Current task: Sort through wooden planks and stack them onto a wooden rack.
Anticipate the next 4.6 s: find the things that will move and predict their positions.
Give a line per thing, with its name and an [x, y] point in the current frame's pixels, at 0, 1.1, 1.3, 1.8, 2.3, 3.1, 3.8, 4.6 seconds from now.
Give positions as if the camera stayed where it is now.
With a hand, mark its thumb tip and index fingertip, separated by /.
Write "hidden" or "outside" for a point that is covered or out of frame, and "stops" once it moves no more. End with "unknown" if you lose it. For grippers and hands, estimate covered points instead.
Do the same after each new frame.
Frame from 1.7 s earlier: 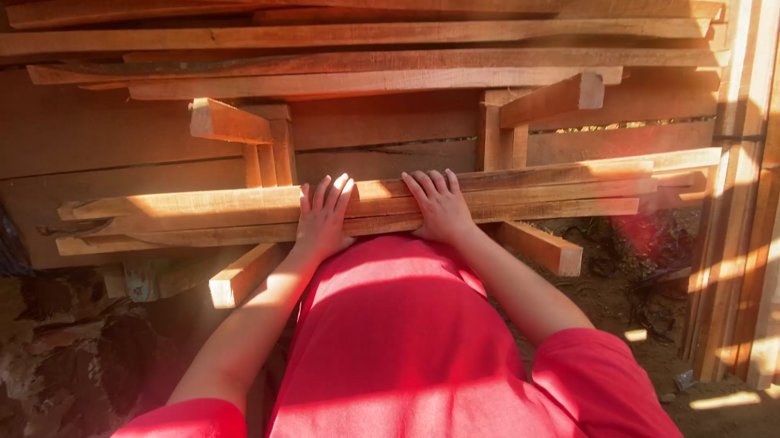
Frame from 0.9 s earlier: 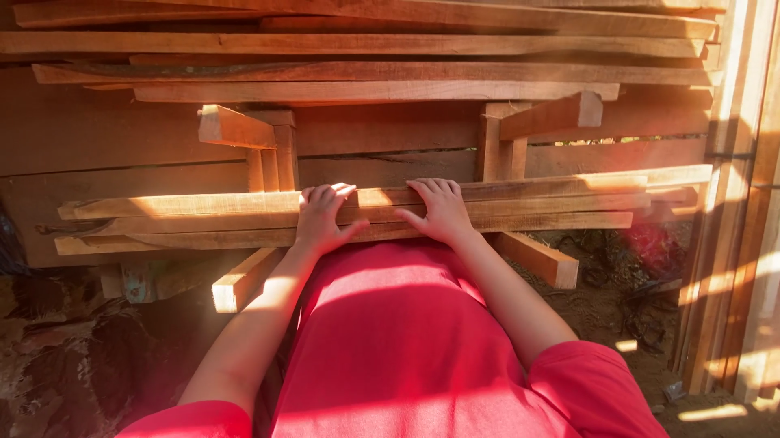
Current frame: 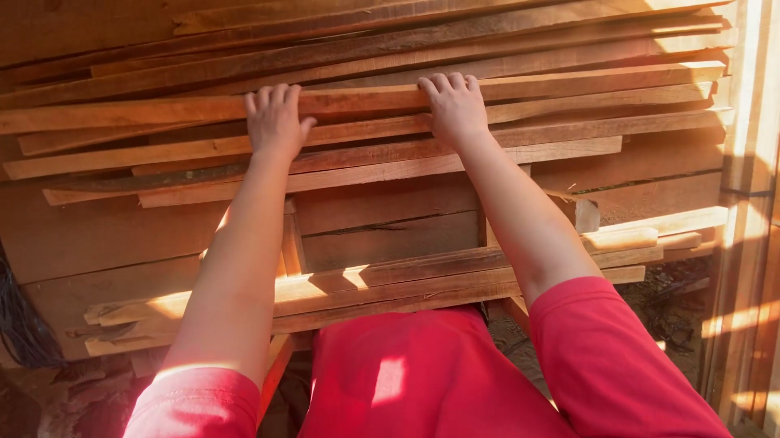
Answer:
long wooden plank: [363, 100] [399, 286] [392, 250] [387, 251] [389, 273] [384, 272] stops
left hand: [313, 119]/[294, 85] [335, 290]/[325, 280] [334, 262]/[328, 255] [356, 247]/[345, 243] [361, 272]/[347, 257] [354, 263]/[343, 266] [356, 269]/[346, 261] [358, 266]/[349, 258]
right hand: [425, 115]/[425, 76] [460, 285]/[485, 272] [439, 248]/[453, 236] [424, 240]/[436, 236] [422, 267]/[434, 250] [418, 256]/[434, 253] [421, 263]/[431, 257] [393, 268]/[416, 258]

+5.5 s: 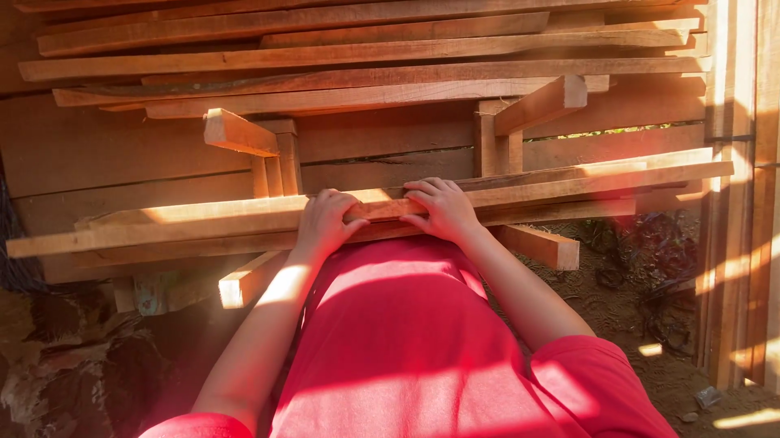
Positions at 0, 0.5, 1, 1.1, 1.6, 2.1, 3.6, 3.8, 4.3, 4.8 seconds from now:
long wooden plank: [380, 211] [384, 233] stops
left hand: [362, 225]/[357, 207] [369, 251]/[363, 230] [363, 252]/[363, 232] [362, 252]/[363, 232] [366, 253]/[360, 246] [370, 250]/[365, 226] [364, 249]/[368, 227] [368, 249]/[367, 227] [368, 247]/[368, 223] [369, 204]/[358, 192]
right hand: [404, 217]/[409, 197] [409, 243]/[414, 223] [416, 244]/[414, 224] [417, 244]/[414, 225] [411, 249]/[420, 238] [406, 249]/[409, 226] [414, 245]/[405, 224] [405, 247]/[404, 223] [393, 208]/[406, 185] [386, 190]/[407, 192]

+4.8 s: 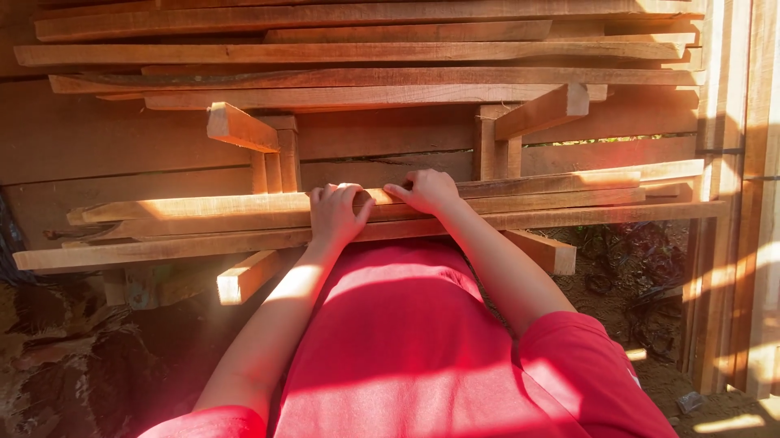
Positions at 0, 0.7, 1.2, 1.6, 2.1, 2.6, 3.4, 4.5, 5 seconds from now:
light wooden plank with tapered end: [356, 52] [356, 52] [365, 52] [383, 51] [391, 73] [392, 148] [384, 166] [381, 163] [384, 170]
left hand: [371, 203]/[360, 191] [365, 73]/[361, 64] [342, 51]/[332, 36] [330, 50]/[321, 36] [334, 88]/[325, 49] [341, 168]/[342, 141] [350, 180]/[351, 155] [369, 179]/[362, 162] [363, 172]/[351, 160]
right hand: [389, 190]/[409, 192] [409, 47]/[420, 27] [407, 50]/[425, 28] [413, 43]/[425, 26] [440, 86]/[453, 50] [432, 159]/[437, 136] [411, 169]/[419, 151] [412, 170]/[418, 147] [412, 167]/[422, 158]

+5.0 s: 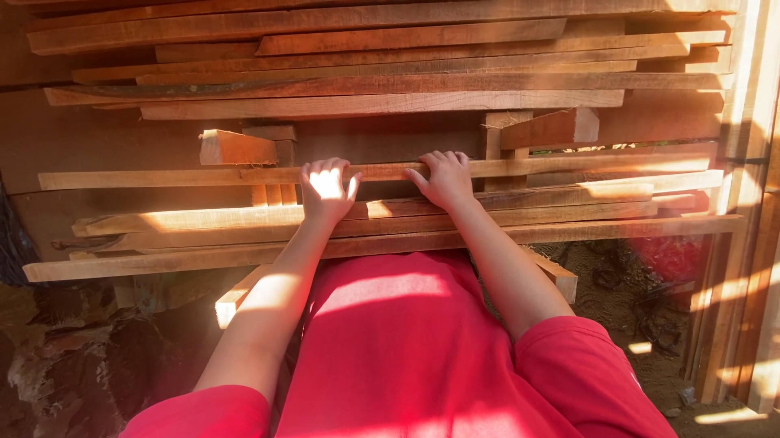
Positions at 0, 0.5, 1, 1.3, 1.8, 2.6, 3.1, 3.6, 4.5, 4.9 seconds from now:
light wooden plank with tapered end: [381, 172] [382, 185] [387, 186] [377, 204] [377, 213] [381, 227] [381, 228] [383, 217] stops
left hand: [359, 176]/[347, 163] [351, 186]/[339, 185] [370, 194]/[351, 184] [365, 218]/[346, 199] [368, 224]/[357, 202] [369, 238]/[358, 223] [378, 255]/[368, 217] [370, 227]/[363, 211] [377, 257]/[376, 251] [367, 232]/[362, 220]
right hand: [409, 172]/[420, 161] [407, 179]/[423, 172] [405, 190]/[421, 175] [400, 213]/[417, 189] [399, 224]/[413, 203] [401, 236]/[411, 220] [402, 229]/[408, 215] [402, 223]/[409, 208] [402, 225]/[410, 209] [403, 229]/[403, 215]

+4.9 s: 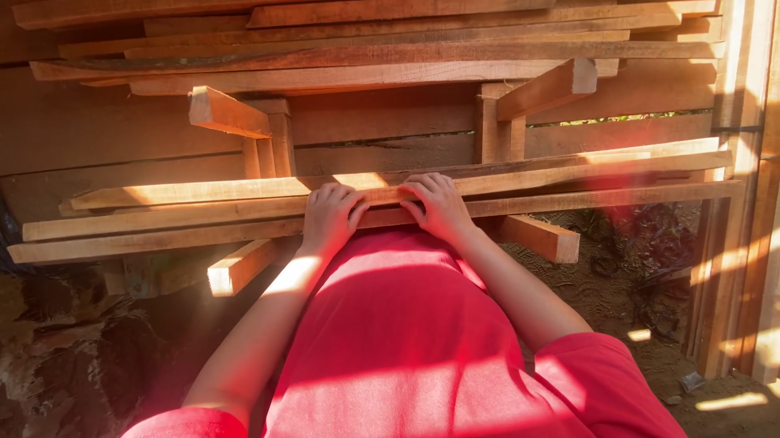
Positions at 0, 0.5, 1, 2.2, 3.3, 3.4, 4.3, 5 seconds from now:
light wooden plank with tapered end: [383, 196] [382, 199] [381, 182] [379, 177] [388, 178] stops
wooden plank with dark streaks: hidden hidden hidden hidden outside outside outside [373, 48]
left hand: [366, 207]/[362, 196] [372, 223]/[363, 193] [370, 191]/[362, 172] [371, 201]/[377, 189] [380, 173]/[379, 151] [378, 169]/[375, 153] outside outside
right hand: [403, 202]/[403, 188] [402, 208]/[405, 188] [402, 186]/[405, 167] [395, 189]/[393, 163] [374, 40]/[377, 26] [373, 7]/outside outside outside

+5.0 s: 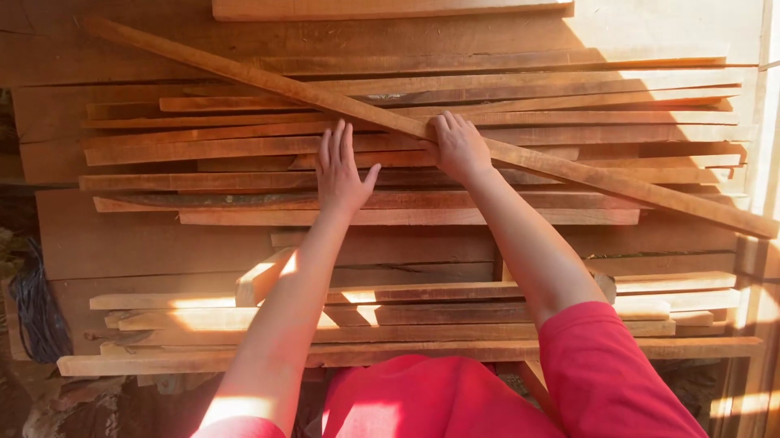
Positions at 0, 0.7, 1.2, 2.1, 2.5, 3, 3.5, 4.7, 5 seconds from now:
light wooden plank with tapered end: [408, 292] [408, 292] [408, 292] [408, 292] [408, 292] [408, 292] [408, 292] [405, 309] [401, 315]
long brown wooden plank: [427, 130] [413, 353] [417, 342] [408, 302] [406, 321] [404, 349] [405, 305] [402, 311] [402, 311]
left hand: [377, 164]/[350, 125] [378, 370]/[366, 333] [382, 357]/[375, 333] [382, 304]/[366, 293] [385, 331]/[364, 310] [383, 355]/[370, 330] [380, 307]/[371, 288] [386, 347]/[378, 327] [387, 353]/[380, 345]
right hand: [424, 147]/[434, 127] [456, 379]/[455, 339] [445, 362]/[444, 330] [424, 306]/[436, 292] [423, 332]/[439, 306] [422, 361]/[434, 337] [430, 311]/[435, 294] [426, 339]/[440, 327] [425, 347]/[440, 342]

